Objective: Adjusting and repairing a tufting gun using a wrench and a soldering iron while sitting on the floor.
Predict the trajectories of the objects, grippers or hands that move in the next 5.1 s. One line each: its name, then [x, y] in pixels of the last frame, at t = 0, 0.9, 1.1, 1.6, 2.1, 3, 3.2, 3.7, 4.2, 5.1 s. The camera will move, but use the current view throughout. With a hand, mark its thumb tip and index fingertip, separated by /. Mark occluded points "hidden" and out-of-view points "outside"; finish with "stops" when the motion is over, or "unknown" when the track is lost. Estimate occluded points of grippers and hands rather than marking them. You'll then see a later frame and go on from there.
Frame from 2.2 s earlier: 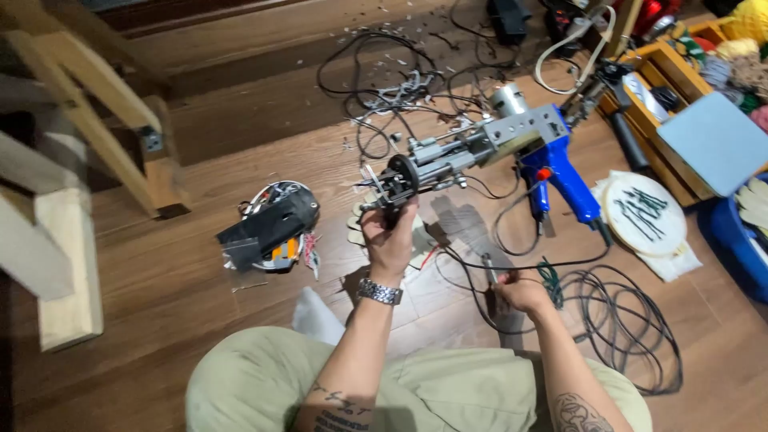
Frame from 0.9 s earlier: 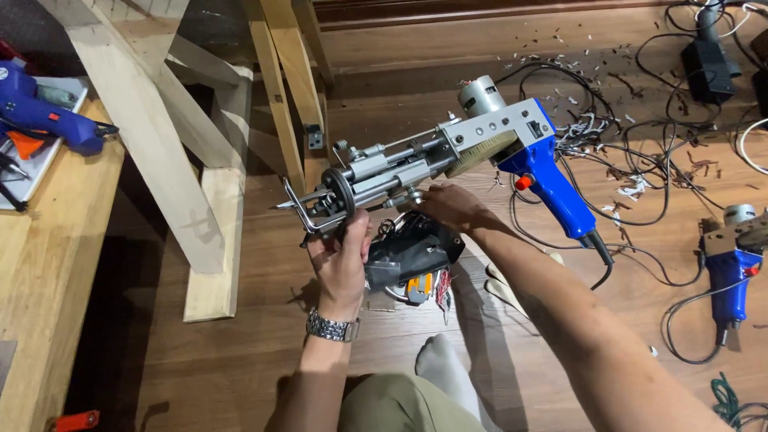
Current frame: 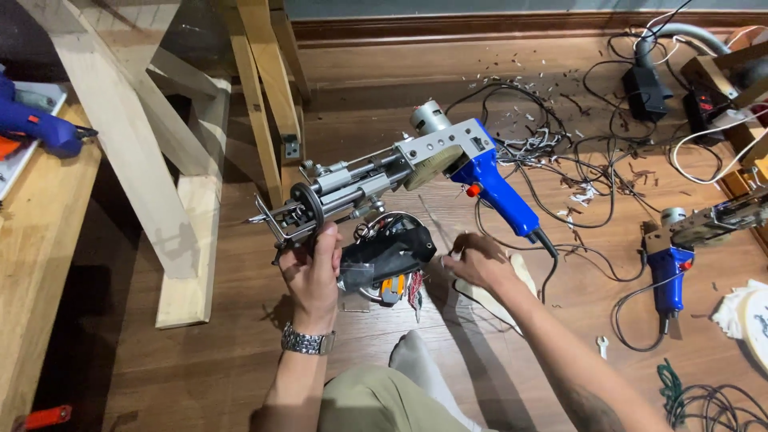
blue-handled tufting gun: [422, 162] [481, 173] [501, 177] [504, 179] [525, 193] [537, 203] [541, 205] [541, 200] [561, 212] [553, 201]
steel forceps with ring handles: [438, 241] [492, 312] [503, 313] [577, 318] [632, 311] [676, 294] [685, 302] [654, 326] [673, 369] [589, 300]
left hand: [332, 228]/[343, 244] [381, 241]/[392, 263] [394, 248]/[404, 271] [403, 255]/[411, 279] [420, 260]/[423, 299] [419, 286]/[416, 264] [422, 284]/[419, 262] [425, 282]/[422, 268] [433, 292]/[438, 277] [415, 268]/[430, 294]
right hand: [438, 259]/[457, 255] [466, 336]/[473, 318] [479, 334]/[487, 319] [536, 302]/[517, 328] [618, 240]/[550, 295] [681, 222]/[627, 272] [683, 230]/[631, 280] [650, 284]/[583, 306] [631, 326]/[573, 333] [551, 317]/[505, 316]

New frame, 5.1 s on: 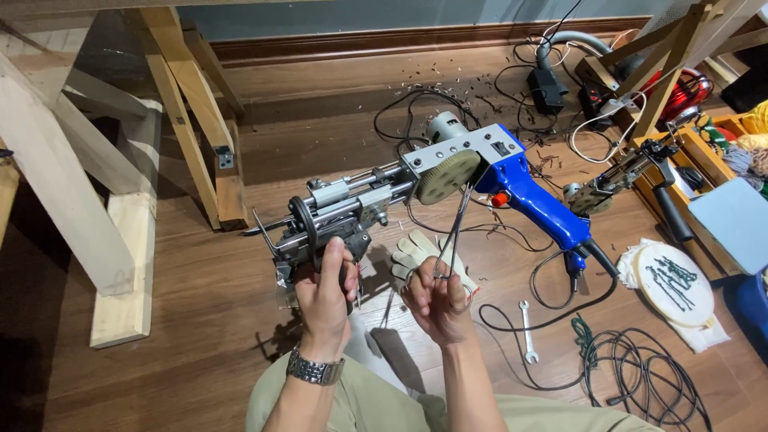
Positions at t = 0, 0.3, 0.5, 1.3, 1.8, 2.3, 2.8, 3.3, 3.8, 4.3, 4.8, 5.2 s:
blue-handled tufting gun: [440, 172] [441, 172] [446, 175] [424, 165] [404, 169] [405, 169] [403, 170] [407, 168] [439, 188] [479, 232] [482, 264] [485, 284]
steel forceps with ring handles: [454, 235] [447, 234] [457, 236] [428, 256] [409, 308] [393, 293] [378, 291] [388, 303] stops
left hand: [334, 240]/[351, 263] [335, 242]/[351, 264] [339, 244]/[356, 266] [330, 239]/[345, 262] [325, 230]/[339, 254] [329, 229]/[342, 250] [329, 228]/[343, 250] [329, 230]/[344, 254] [346, 240]/[355, 260] [378, 248]/[383, 271] [398, 248]/[396, 277] [405, 278]/[393, 289]
right hand: [459, 273]/[427, 280] [414, 262]/[414, 268] [432, 280]/[430, 287] [402, 301]/[407, 308] [417, 340]/[427, 343] [409, 324]/[415, 310] [387, 312]/[401, 307] [406, 263]/[407, 262] [444, 261]/[439, 278] [551, 263]/[552, 250] [524, 303]/[527, 274] [527, 304]/[525, 293]

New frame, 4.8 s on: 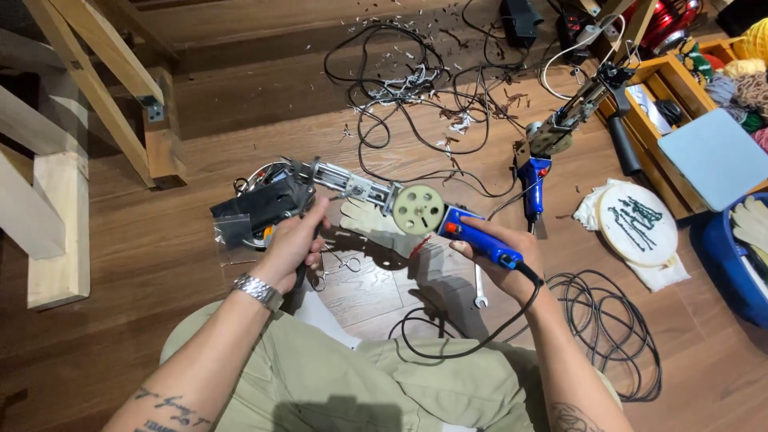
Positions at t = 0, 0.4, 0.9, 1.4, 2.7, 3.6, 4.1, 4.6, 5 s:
blue-handled tufting gun: [415, 210] [429, 232] [429, 233] [431, 230] stops
left hand: [324, 197]/[327, 228] [351, 230]/[340, 242] [360, 238]/[348, 246] [349, 237]/[337, 227] [325, 231]/[332, 215] [399, 265]/[395, 252] [437, 260]/[436, 241] [435, 257]/[439, 242] [435, 254]/[437, 244]
right hand: [460, 249]/[462, 218] [464, 250]/[465, 239] stops

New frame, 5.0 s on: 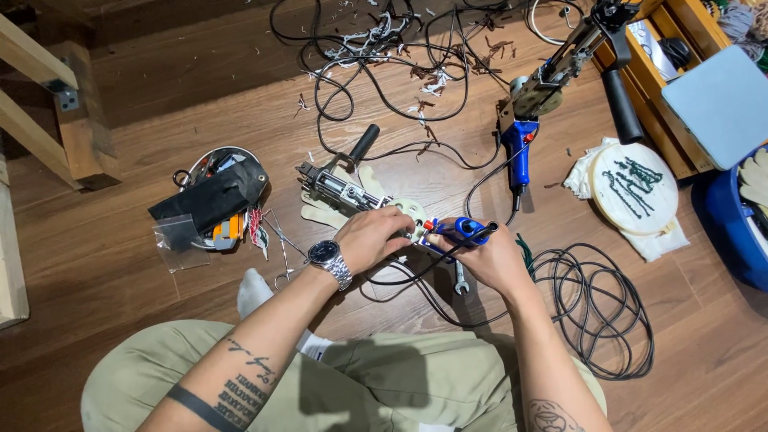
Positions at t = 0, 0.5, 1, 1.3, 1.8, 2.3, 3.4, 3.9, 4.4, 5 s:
left hand: [409, 243]/[410, 231] [406, 242]/[407, 235] [404, 230]/[414, 225] [399, 232]/[416, 226] [400, 230]/[411, 229] [401, 231]/[411, 228] [410, 233]/[413, 225] [409, 230]/[412, 228] [408, 224]/[415, 225] [408, 218]/[421, 216]

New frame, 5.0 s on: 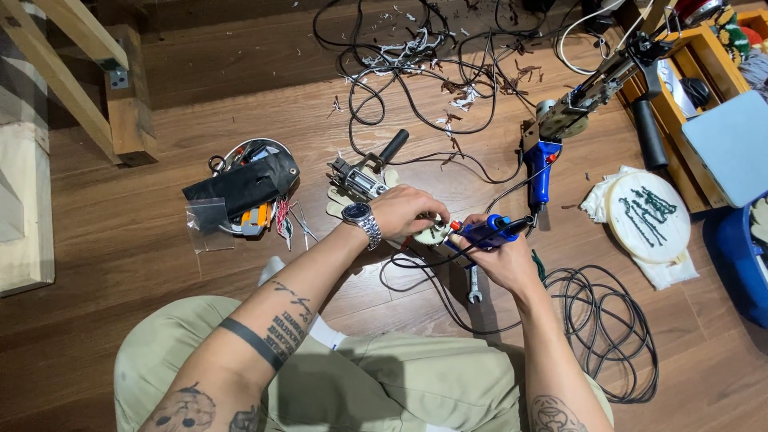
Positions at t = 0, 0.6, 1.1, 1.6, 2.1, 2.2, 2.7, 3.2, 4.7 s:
left hand: [430, 222]/[443, 222] [422, 250]/[439, 207] [437, 231]/[452, 212] [437, 227]/[444, 227] [436, 225]/[446, 225] [438, 226]/[448, 226] stops

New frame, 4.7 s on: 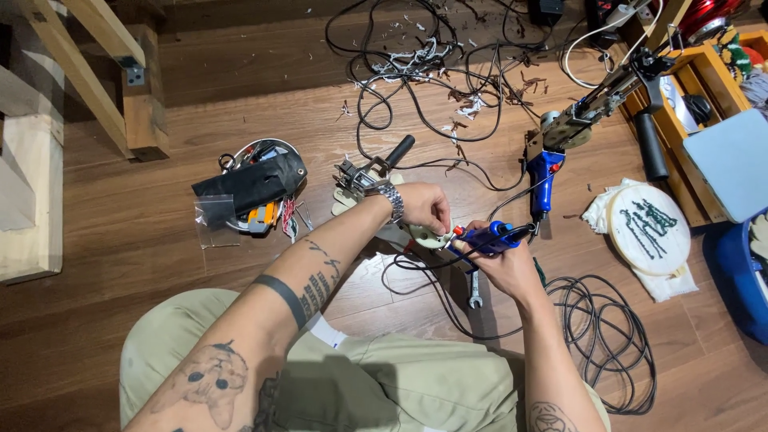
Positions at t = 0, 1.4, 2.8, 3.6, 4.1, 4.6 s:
left hand: [444, 235]/[450, 232] [442, 234]/[447, 231] [415, 256]/[419, 238] [421, 255]/[421, 232] [423, 257]/[423, 238] [425, 254]/[425, 240]
right hand: [461, 247]/[464, 241] [459, 246]/[463, 240] [455, 263]/[459, 238] [451, 273]/[458, 244] stops

